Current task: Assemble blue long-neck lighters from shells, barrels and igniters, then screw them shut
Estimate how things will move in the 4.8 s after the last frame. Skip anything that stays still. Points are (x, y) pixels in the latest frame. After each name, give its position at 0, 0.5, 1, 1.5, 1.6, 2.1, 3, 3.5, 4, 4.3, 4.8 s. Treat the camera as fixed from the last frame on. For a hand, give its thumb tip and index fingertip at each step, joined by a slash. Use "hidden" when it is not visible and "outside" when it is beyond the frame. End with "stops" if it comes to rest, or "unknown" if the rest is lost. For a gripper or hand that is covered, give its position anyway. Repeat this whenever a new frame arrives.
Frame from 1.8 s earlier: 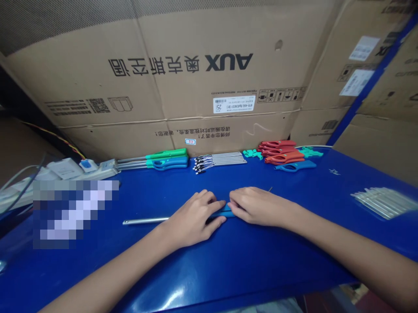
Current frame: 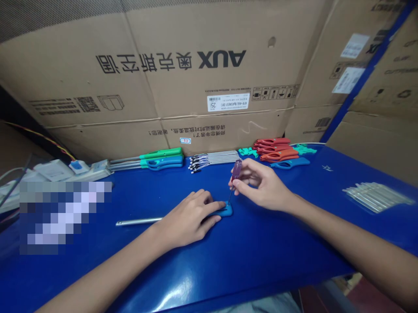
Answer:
small screwdriver with purple-red handle: (234, 177) (231, 182) (231, 185) (228, 186) (229, 184) (231, 186) (230, 185) (229, 186) (232, 188) (232, 187) (227, 189)
right hand: (233, 184)/(236, 177) (228, 193)/(232, 180) (224, 196)/(227, 196) (223, 198)/(227, 199) (221, 199)/(228, 197) (224, 201)/(224, 200) (220, 201)/(228, 202) (227, 200)/(227, 203) stops

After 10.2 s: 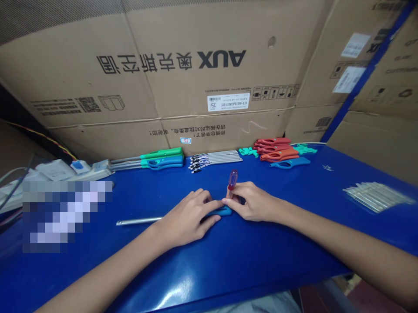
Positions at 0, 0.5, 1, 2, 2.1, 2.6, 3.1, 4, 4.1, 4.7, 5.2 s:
blue long-neck lighter: (220, 212) (217, 208) (201, 211) (209, 188) (215, 178) (241, 152) (241, 149) (250, 143) (250, 142) (245, 149) (247, 145)
small screwdriver with purple-red handle: (231, 187) (238, 169) (227, 178) (228, 183) stops
left hand: (220, 217)/(225, 206) (220, 224)/(224, 199) (178, 225)/(184, 211) (191, 183)/(199, 179) (197, 186)/(204, 175) (208, 209)/(214, 200) (210, 212)/(213, 204) stops
right hand: (224, 200)/(229, 205) (230, 185)/(239, 191) (237, 184)/(246, 188) (229, 204)/(209, 185) (233, 194)/(216, 177) (244, 169)/(238, 159) (243, 168)/(239, 157) (247, 162)/(245, 151) (247, 162)/(245, 151) (244, 167)/(241, 155) (245, 165)/(244, 153)

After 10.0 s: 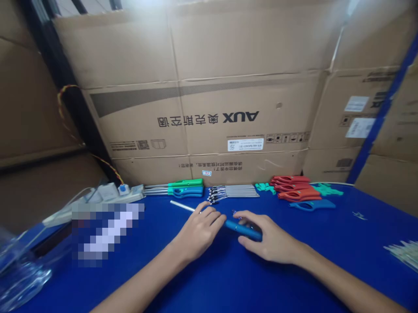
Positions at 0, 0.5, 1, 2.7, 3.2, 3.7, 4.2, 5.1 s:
blue long-neck lighter: (230, 224) (188, 190) (189, 207) hidden hidden hidden (181, 197) (181, 197)
small screwdriver with purple-red handle: (242, 221) (242, 221) (242, 221) (244, 222) (244, 222) (244, 221) (246, 217) (255, 246)
blue lighter shell: (313, 204) (313, 204) (313, 204) (313, 204) (313, 204) (313, 204) (313, 204) (246, 235)
left hand: (219, 222)/(226, 220) (186, 189)/(186, 184) (189, 216)/(185, 198) unknown
right hand: (241, 239)/(232, 219) (248, 221)/(242, 212) (250, 221)/(243, 212) (249, 225)/(245, 224) (249, 227)/(245, 224) (249, 227)/(245, 224) (251, 216)/(249, 218) (260, 251)/(264, 253)

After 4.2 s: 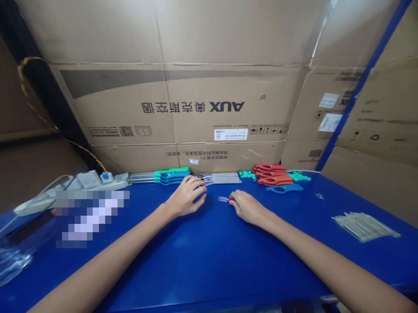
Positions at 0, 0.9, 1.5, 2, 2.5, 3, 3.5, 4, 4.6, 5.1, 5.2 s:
small screwdriver with purple-red handle: (229, 200) (233, 223) hidden hidden hidden hidden hidden hidden hidden (211, 214) hidden
blue lighter shell: (285, 189) (226, 214) (230, 219) (242, 215) (245, 210) (230, 213) (243, 209) (238, 210) (228, 213) (242, 210) (241, 213)
left hand: (204, 194)/(207, 193) (217, 223)/(218, 210) (213, 222)/(212, 219) (207, 209)/(208, 202) (210, 222)/(211, 219) (215, 222)/(214, 220) (213, 222)/(212, 220) (207, 222)/(211, 222) (213, 219)/(213, 219) (211, 222)/(213, 219) (209, 223)/(213, 219)
right hand: (232, 199)/(231, 201) (237, 225)/(239, 227) (193, 176)/(198, 195) (168, 214)/(182, 220) (195, 208)/(203, 218) (224, 183)/(232, 198) (202, 201)/(213, 214) (204, 227)/(217, 232) (222, 184)/(223, 199) (209, 218)/(223, 227) (203, 230)/(216, 236)

